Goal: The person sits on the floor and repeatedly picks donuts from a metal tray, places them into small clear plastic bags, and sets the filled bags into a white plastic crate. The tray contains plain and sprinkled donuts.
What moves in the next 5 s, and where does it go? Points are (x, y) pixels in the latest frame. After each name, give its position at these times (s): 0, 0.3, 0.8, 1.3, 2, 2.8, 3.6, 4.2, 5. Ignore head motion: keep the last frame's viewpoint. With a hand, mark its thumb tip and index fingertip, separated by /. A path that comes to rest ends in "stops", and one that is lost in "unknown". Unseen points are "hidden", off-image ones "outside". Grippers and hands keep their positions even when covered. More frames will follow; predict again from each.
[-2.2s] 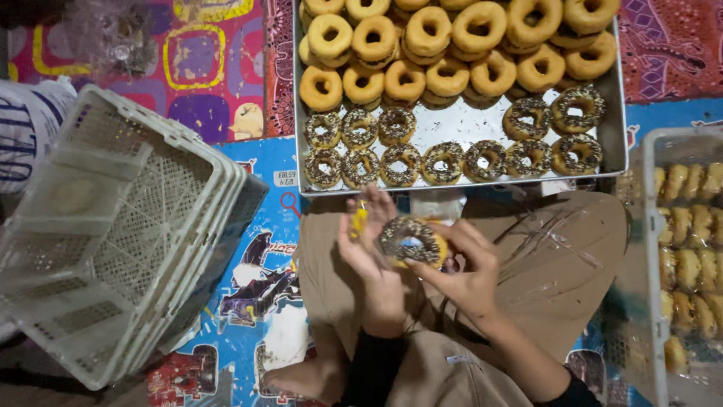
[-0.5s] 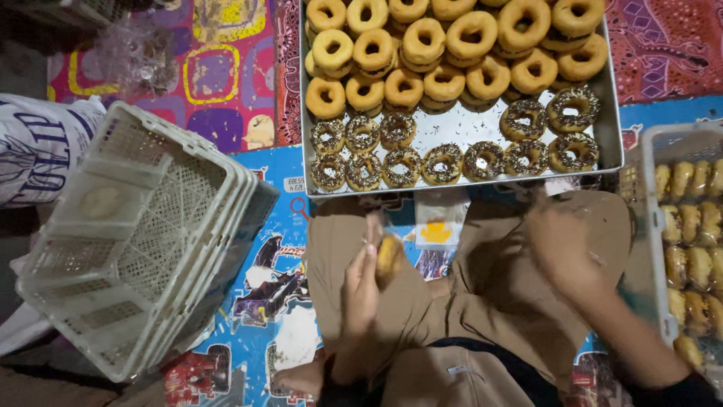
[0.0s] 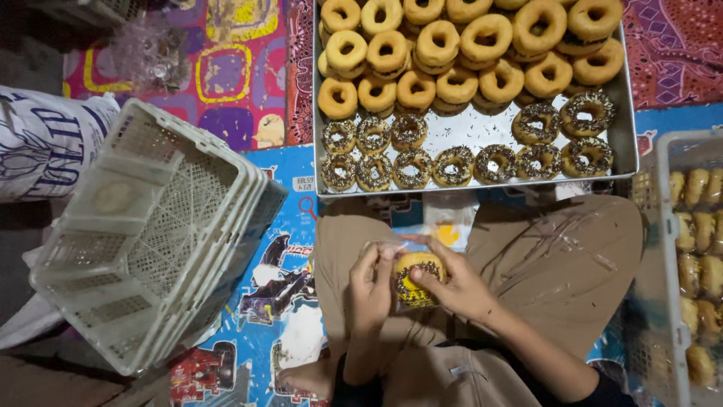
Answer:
chocolate sprinkled donut: (419, 275) (408, 271) (368, 253) (383, 232) (401, 205) stops
chocolate sprinkled donut: (409, 132) (409, 132) (409, 132) (409, 132) (409, 132) (404, 125) (395, 216) (458, 289) (390, 248)
clear bag with yellow logo: (416, 280) (408, 274) (369, 257) (383, 233) (401, 205) stops
clear bag with yellow logo: hidden hidden (446, 223) (435, 228) (443, 229) (317, 228) (394, 213) (453, 282) (387, 248)
left hand: (385, 253)/(397, 252) (382, 245)/(386, 248) (348, 260)/(349, 263) (400, 200)/(396, 193) (468, 254)/(479, 238) (293, 226)/(300, 209) (387, 218)/(384, 169) (445, 252)/(445, 234) (360, 244)/(370, 223)
right hand: (413, 267)/(410, 232) (424, 233)/(412, 233) (398, 255)/(398, 261) (436, 216)/(440, 200) (468, 268)/(460, 247) (398, 143)/(433, 120) (413, 236)/(426, 202) (445, 259)/(438, 238) (520, 232)/(510, 196)

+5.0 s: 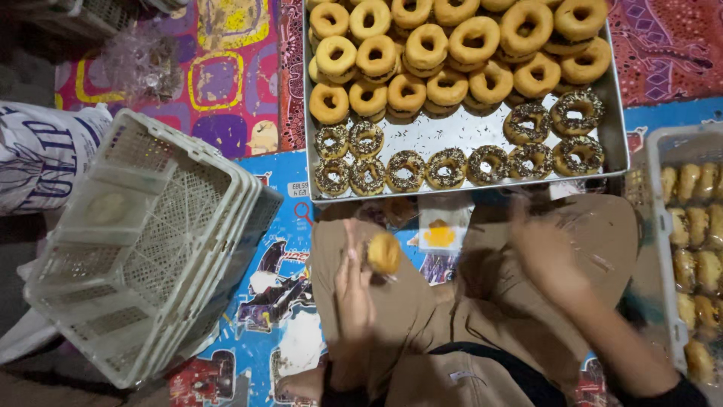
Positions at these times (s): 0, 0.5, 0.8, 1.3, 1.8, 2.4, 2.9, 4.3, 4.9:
chocolate sprinkled donut: (384, 253) (403, 275) (399, 284) (437, 285) (441, 281) (451, 284) (437, 288) hidden hidden
clear bag with yellow logo: (382, 253) (403, 277) (397, 277) (435, 281) (439, 276) (450, 281) (436, 286) hidden hidden
clear bag with yellow logo: hidden hidden hidden (439, 221) (439, 221) (439, 221) (439, 221) (430, 236) (430, 228)
left hand: (356, 249)/(365, 229) (373, 246)/(383, 245) (370, 238)/(376, 240) (412, 263)/(423, 249) (418, 253)/(432, 245) (444, 255)/(451, 261) (430, 248)/(431, 244) (389, 218)/(381, 216) (411, 217)/(401, 211)
right hand: (515, 235)/(505, 199) (407, 277)/(403, 238) (419, 224)/(412, 226) (431, 277)/(422, 269) (445, 262)/(438, 279) (456, 257)/(446, 244) (452, 296)/(446, 278) (435, 218)/(439, 209) (442, 223)/(439, 220)

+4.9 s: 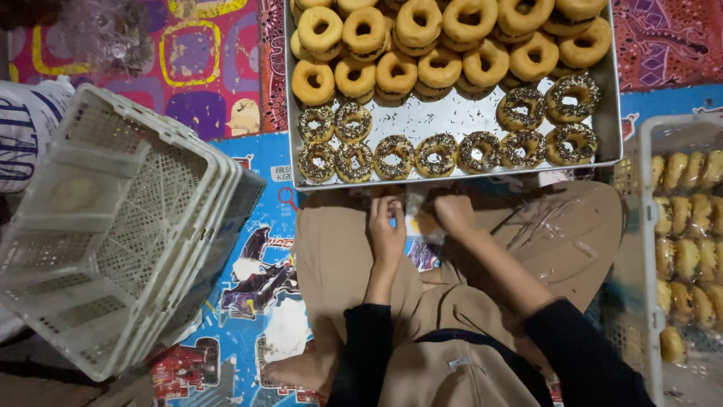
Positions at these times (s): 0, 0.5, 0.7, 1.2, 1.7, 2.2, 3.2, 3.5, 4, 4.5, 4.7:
chocolate sprinkled donut: (351, 121) (351, 121) (351, 121) (354, 120) (385, 230) (387, 224) (388, 279) (392, 230) (384, 281) (362, 249) (382, 209)
clear bag with yellow logo: (420, 215) (424, 208) (385, 222) (296, 225) (335, 204) (377, 214) (386, 274) (391, 232) (385, 281) (363, 252) (383, 211)
left hand: (401, 206)/(391, 198) (457, 260)/(463, 241) (357, 249)/(349, 214) (268, 222)/(277, 213) (315, 207)/(319, 187) (365, 216)/(359, 192) (377, 256)/(394, 255) (368, 270)/(340, 234) (357, 243)/(369, 252) (352, 263)/(334, 261) (375, 223)/(359, 219)
right hand: (432, 210)/(430, 206) (432, 249)/(419, 218) (381, 274)/(365, 225) (347, 139)/(376, 115) (392, 236)/(401, 201) (399, 269)/(397, 253) (490, 220)/(484, 200) (424, 238)/(415, 200) (392, 242)/(388, 236) (382, 249)/(390, 251) (392, 208)/(398, 203)

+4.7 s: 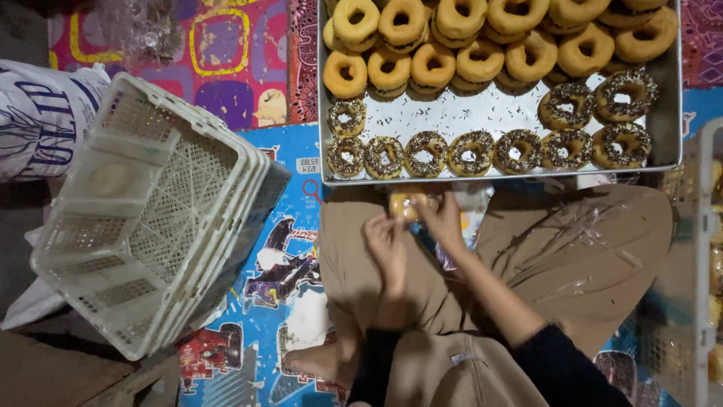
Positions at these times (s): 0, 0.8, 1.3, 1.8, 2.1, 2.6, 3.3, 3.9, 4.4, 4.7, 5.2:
chocolate sprinkled donut: (407, 206) (552, 265) hidden hidden hidden hidden hidden hidden hidden hidden hidden
chocolate sprinkled donut: (347, 116) (347, 116) (347, 116) (347, 116) (347, 116) (347, 116) (347, 116) (348, 116) (415, 217) (387, 187) (488, 302)
clear bag with yellow logo: (407, 207) (533, 262) hidden hidden hidden hidden hidden hidden hidden hidden hidden
clear bag with yellow logo: hidden (473, 210) (473, 210) (473, 210) (458, 210) (453, 212) (405, 235) (313, 224) (391, 207) (390, 192) (486, 300)
left hand: (399, 219)/(382, 214) (518, 284)/(509, 243) (491, 255)/(501, 239) (445, 234)/(447, 223) (447, 225)/(429, 207) (455, 221)/(433, 209) (380, 244)/(383, 221) (286, 226)/(291, 204) (360, 198)/(366, 175) (382, 193)/(393, 151) (473, 267)/(481, 255)
right hand: (416, 205)/(423, 199) (532, 284)/(542, 238) outside outside (461, 213)/(464, 200) (457, 190)/(462, 186) (411, 290)/(399, 242) (361, 125)/(365, 96) (432, 246)/(445, 216) (435, 231)/(451, 202) (479, 274)/(476, 254)

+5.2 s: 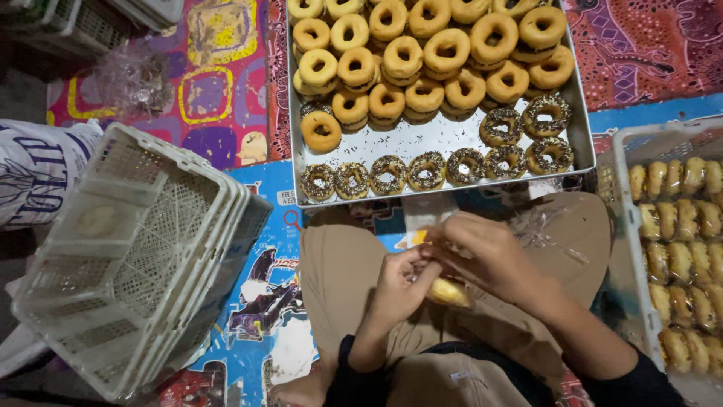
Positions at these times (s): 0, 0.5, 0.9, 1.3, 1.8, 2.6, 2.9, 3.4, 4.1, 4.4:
chocolate sprinkled donut: (447, 292) (426, 285) (388, 235) (395, 293) (363, 257) (382, 224) (388, 213) stops
chocolate sprinkled donut: (500, 127) (500, 127) (500, 127) (500, 127) (500, 127) (500, 127) (500, 127) (504, 125) (408, 229) (364, 207)
clear bag with yellow logo: (444, 288) (426, 277) (389, 236) (393, 293) (364, 260) (382, 224) (388, 213) stops
clear bag with yellow logo: hidden hidden hidden (426, 230) (426, 230) (432, 214) (453, 234) (366, 244) (372, 219) (354, 207)
left hand: (435, 267)/(442, 256) (409, 275)/(410, 271) (366, 267)/(347, 236) (356, 258)/(370, 262) (345, 262)/(344, 266) (420, 221)/(417, 222) (438, 263)/(438, 240) (343, 238)/(354, 237) (350, 211)/(368, 191) (348, 210)/(361, 182)
right hand: (433, 263)/(428, 244) (454, 252)/(447, 235) (427, 272)/(411, 225) (388, 268)/(383, 251) (385, 260)/(387, 268) (430, 236)/(424, 228) (438, 270)/(437, 236) (487, 143)/(532, 139) (421, 241)/(432, 214) (380, 227)/(384, 199)

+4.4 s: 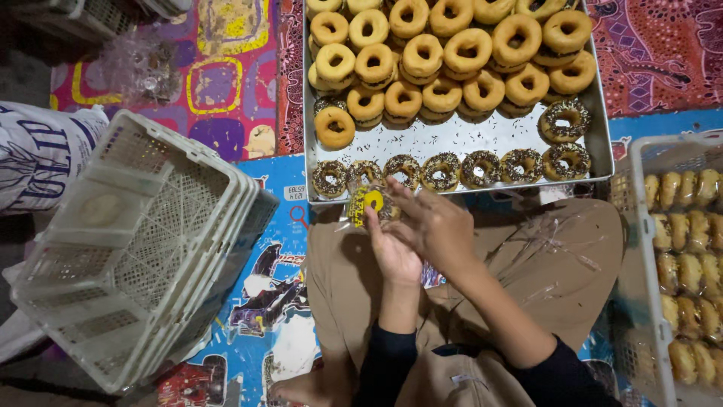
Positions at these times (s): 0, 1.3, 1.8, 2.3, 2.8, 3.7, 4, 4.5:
chocolate sprinkled donut: (376, 206) (423, 282) (427, 245) (397, 262) (379, 257) (390, 222) (393, 210) hidden
clear bag with yellow logo: (369, 207) (428, 273) (421, 245) (397, 263) (378, 259) (389, 223) (393, 210) hidden
clear bag with yellow logo: hidden hidden hidden hidden (432, 229) (428, 230) (441, 228) (386, 222)
left hand: (360, 209)/(374, 180) (406, 276)/(414, 268) (382, 260)/(372, 234) (365, 237)/(365, 237) (353, 263)/(355, 266) (390, 222)/(396, 212) (447, 239)/(448, 227) (358, 212)/(372, 203)
right hand: (394, 227)/(399, 199) (477, 247)/(469, 234) (411, 266)/(424, 209) (410, 223)/(408, 229) (400, 257)/(399, 273) (439, 226)/(432, 221) (459, 258)/(453, 247) (465, 233)/(476, 192)

